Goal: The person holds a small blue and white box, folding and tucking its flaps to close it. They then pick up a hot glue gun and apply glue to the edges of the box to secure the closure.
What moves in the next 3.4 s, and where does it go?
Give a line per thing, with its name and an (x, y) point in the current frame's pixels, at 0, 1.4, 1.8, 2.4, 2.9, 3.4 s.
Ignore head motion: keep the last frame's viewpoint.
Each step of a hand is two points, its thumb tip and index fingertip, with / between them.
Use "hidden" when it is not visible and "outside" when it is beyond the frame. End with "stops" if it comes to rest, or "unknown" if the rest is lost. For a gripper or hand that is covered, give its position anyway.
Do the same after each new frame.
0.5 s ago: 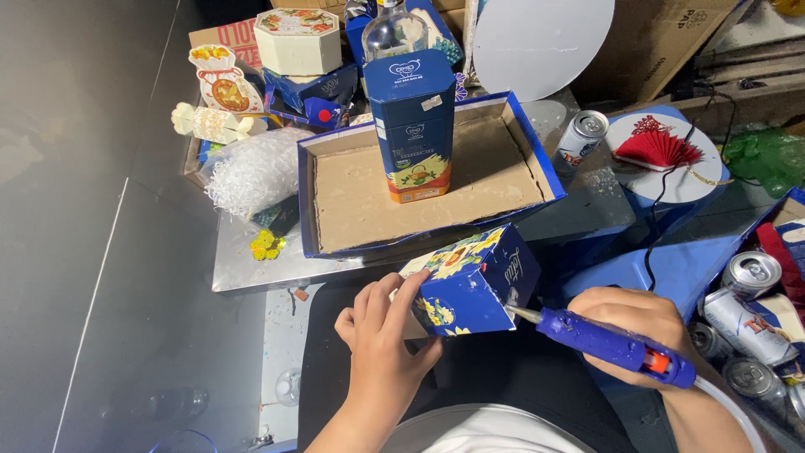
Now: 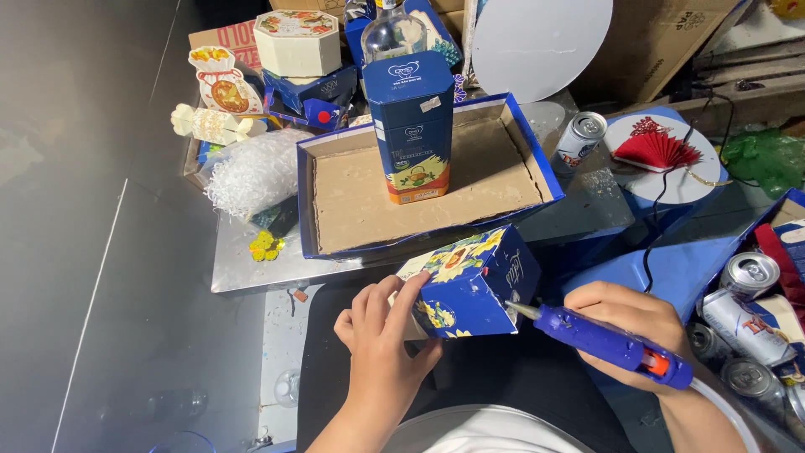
blue hot glue gun: (604, 341) (601, 344) (601, 344) (617, 273) (623, 219) (604, 214)
left hand: (440, 341)/(420, 279) (443, 341)/(423, 281) (446, 342)/(421, 280) (445, 338)/(413, 278) (449, 340)/(413, 278) (459, 342)/(423, 279)
right hand: (567, 336)/(570, 328) (565, 338)/(565, 327) (568, 338)/(565, 325) (580, 276)/(593, 261) (631, 247)/(636, 217) (611, 234)/(627, 207)

